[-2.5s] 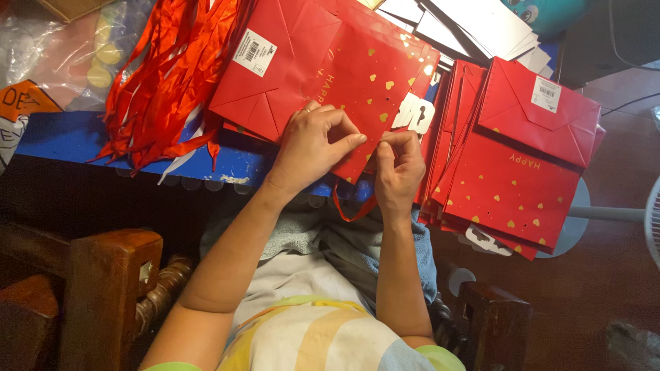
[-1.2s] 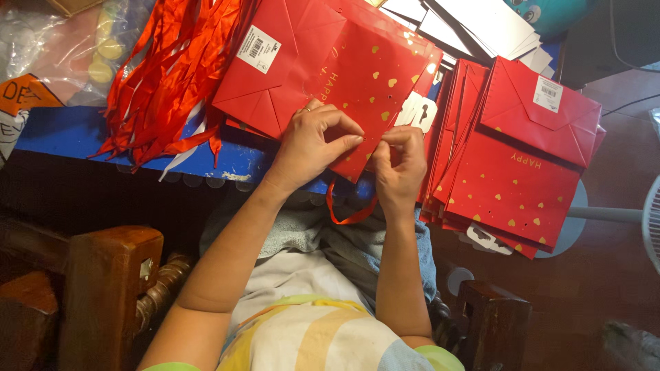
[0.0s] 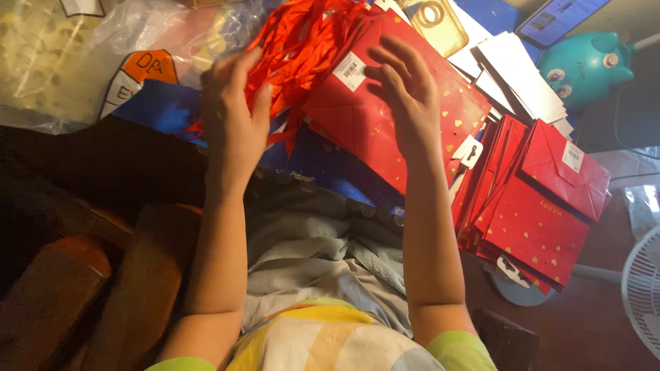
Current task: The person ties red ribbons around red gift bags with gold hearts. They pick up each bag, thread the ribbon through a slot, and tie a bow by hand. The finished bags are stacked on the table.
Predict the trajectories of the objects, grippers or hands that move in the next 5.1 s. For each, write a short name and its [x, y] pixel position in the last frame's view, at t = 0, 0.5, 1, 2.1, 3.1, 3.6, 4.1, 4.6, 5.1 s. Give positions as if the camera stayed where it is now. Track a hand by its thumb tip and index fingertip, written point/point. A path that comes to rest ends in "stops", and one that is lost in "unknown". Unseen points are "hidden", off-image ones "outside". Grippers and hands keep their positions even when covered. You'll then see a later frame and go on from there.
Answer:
red gift bag with gold hearts: [392, 108] [396, 103] [392, 106] [392, 104] [382, 131] [379, 137] [379, 139] [376, 122] [389, 104]
left hand: [269, 83]/[257, 50] [378, 129]/[367, 84] [370, 123]/[362, 102] [373, 121]/[363, 101] [365, 147]/[360, 125] [358, 149]/[356, 135] [359, 149]/[360, 131] [415, 209]/[413, 148] [388, 138]/[385, 133]
right hand: [386, 67]/[388, 39] [405, 111]/[403, 105] [396, 115]/[395, 108] [383, 120]/[391, 114] [466, 44]/[466, 41] outside/[439, 4] outside [458, 148]/[455, 140] [390, 165]/[391, 158]

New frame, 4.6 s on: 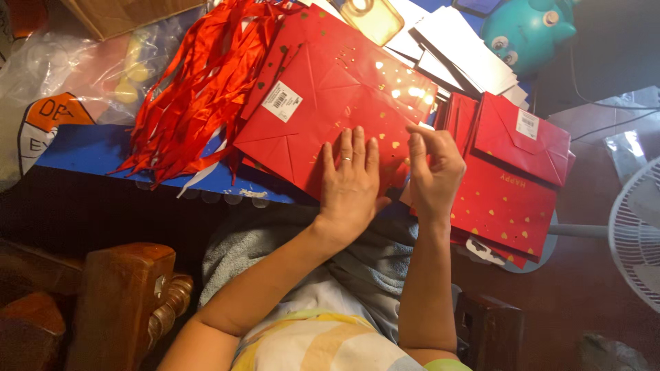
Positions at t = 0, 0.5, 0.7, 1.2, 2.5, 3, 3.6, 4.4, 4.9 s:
red gift bag with gold hearts: [330, 122] [323, 102] [358, 88] [385, 55] [382, 80] [416, 93] [353, 104] [330, 142] [333, 144]
white cardboard insert: hidden hidden hidden hidden hidden outside [505, 68] stops
left hand: [388, 201]/[373, 140] [335, 139]/[331, 134] [359, 100]/[349, 98] outside outside [364, 82]/[356, 83] [407, 163]/[405, 157] [292, 116]/[262, 64] [303, 146]/[297, 117]
right hand: [414, 134]/[411, 127] [346, 164]/[347, 157] [347, 128]/[352, 127] [366, 123]/[370, 123] [447, 132]/[453, 130] [597, 94]/[596, 87] [486, 70]/[470, 57] [378, 122]/[397, 77] [386, 121]/[400, 82]

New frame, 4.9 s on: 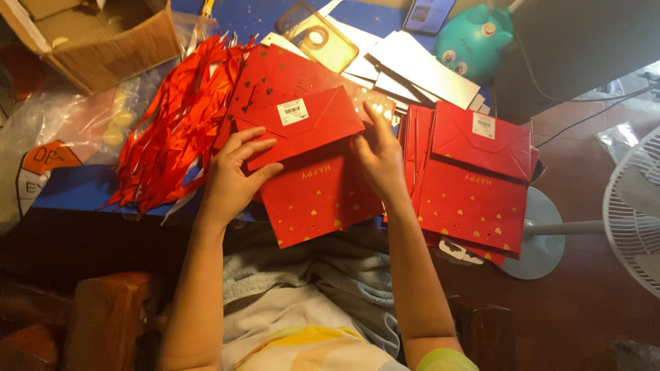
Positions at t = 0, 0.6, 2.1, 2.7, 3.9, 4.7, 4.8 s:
red gift bag with gold hearts: [309, 165] [408, 167] [470, 178] stops
red gift bag with gold hearts: hidden [300, 138] [293, 162] stops
red satin ribbon: hidden hidden [356, 175] [337, 175] [342, 171] [336, 182] [335, 183]
left hand: [280, 169]/[272, 143] [358, 185]/[371, 150] [360, 181]/[346, 180] [336, 181]/[328, 183] [342, 174]/[338, 173] [353, 186]/[340, 163] [349, 178]/[341, 167]
right hand: [358, 138]/[366, 102] [477, 162]/[485, 141] [363, 206]/[371, 183] [341, 186]/[356, 166] [352, 185]/[349, 170] stops

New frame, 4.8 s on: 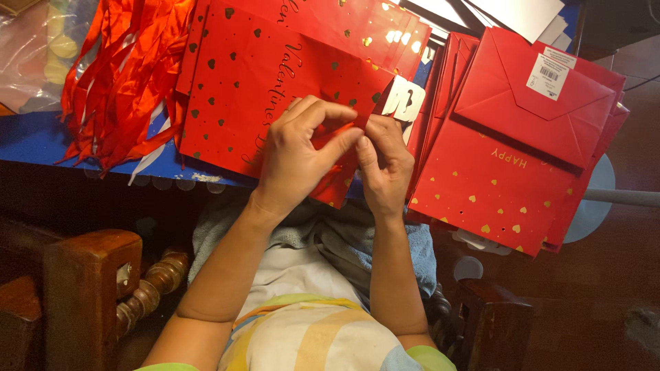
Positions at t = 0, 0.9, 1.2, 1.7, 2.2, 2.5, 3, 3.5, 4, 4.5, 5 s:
red satin ribbon: [338, 139] [329, 135] [325, 123] [322, 140] [327, 126] [323, 129] [320, 127] [318, 127] [246, 136] [244, 124] [245, 122]
left hand: [356, 134]/[347, 119] [319, 132]/[318, 134] [311, 116]/[308, 99] [341, 124]/[336, 119] [350, 131]/[345, 110] [343, 126]/[338, 119] [340, 126]/[337, 122] [335, 120]/[331, 119] [347, 185]/[345, 153] [343, 132]/[334, 126] [332, 138]/[327, 130]
right hand: [358, 139]/[357, 123] [359, 138]/[355, 117] [361, 136]/[355, 115] [358, 135]/[354, 118] [355, 134]/[356, 121] [353, 133]/[358, 119] [360, 132]/[359, 128] [372, 128]/[370, 122] [376, 122]/[372, 113] [367, 139]/[364, 119] [355, 146]/[355, 135]

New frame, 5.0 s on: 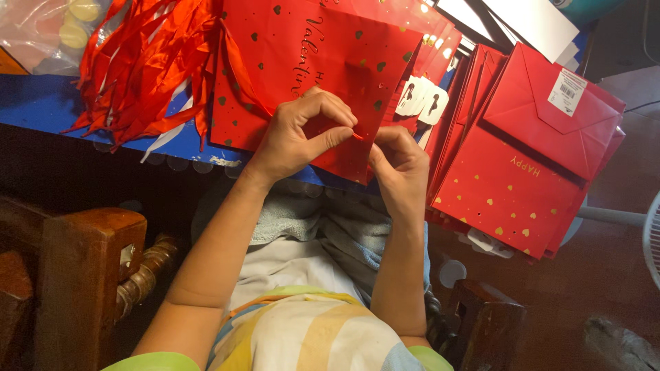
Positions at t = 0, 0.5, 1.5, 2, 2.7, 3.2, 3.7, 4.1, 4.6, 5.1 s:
red gift bag with gold hearts: [309, 88] [309, 86] [294, 61] [293, 56] [293, 56] [292, 52] [295, 51] [293, 55] [293, 54] [300, 67]
red satin ribbon: [266, 110] [271, 112] [270, 93] [272, 96] [351, 114] [350, 114] [362, 114] [351, 116] [362, 113] [358, 115]
left hand: [351, 134]/[347, 126] [361, 139]/[355, 131] [353, 127]/[339, 109] [345, 121]/[335, 116] [347, 118]/[339, 113] [346, 119]/[337, 112] [349, 120]/[341, 113] [344, 123]/[336, 114] [345, 123]/[339, 114] [351, 121]/[342, 113]
right hand: [368, 145]/[368, 134] [390, 131]/[393, 130] [355, 127]/[356, 116] [370, 117]/[370, 115] [373, 113]/[373, 112] [357, 118]/[360, 109] [384, 109]/[383, 107] [355, 122]/[358, 110] [382, 110]/[381, 108] [363, 118]/[366, 108]

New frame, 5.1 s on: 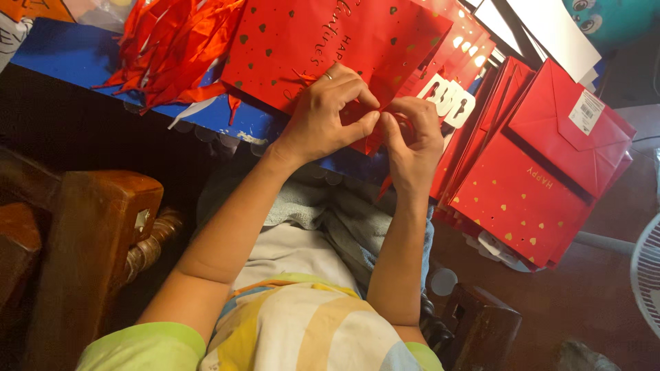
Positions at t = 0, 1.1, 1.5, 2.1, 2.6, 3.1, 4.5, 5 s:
red satin ribbon: [382, 111] [388, 116] [382, 121] [371, 116] [365, 113] [369, 119] [407, 120] [409, 120]
left hand: [375, 116]/[367, 107] [375, 121]/[369, 113] [378, 135]/[374, 103] [365, 115]/[368, 104] [350, 107]/[352, 97] [352, 115]/[354, 109] [373, 119]/[368, 114] [372, 126]/[373, 119]
right hand: [384, 115]/[389, 106] [399, 113]/[397, 115] [412, 114]/[412, 113] [387, 121]/[388, 108] [395, 124]/[393, 122] [389, 129]/[389, 121] [427, 124]/[425, 123] [426, 123]/[426, 122]

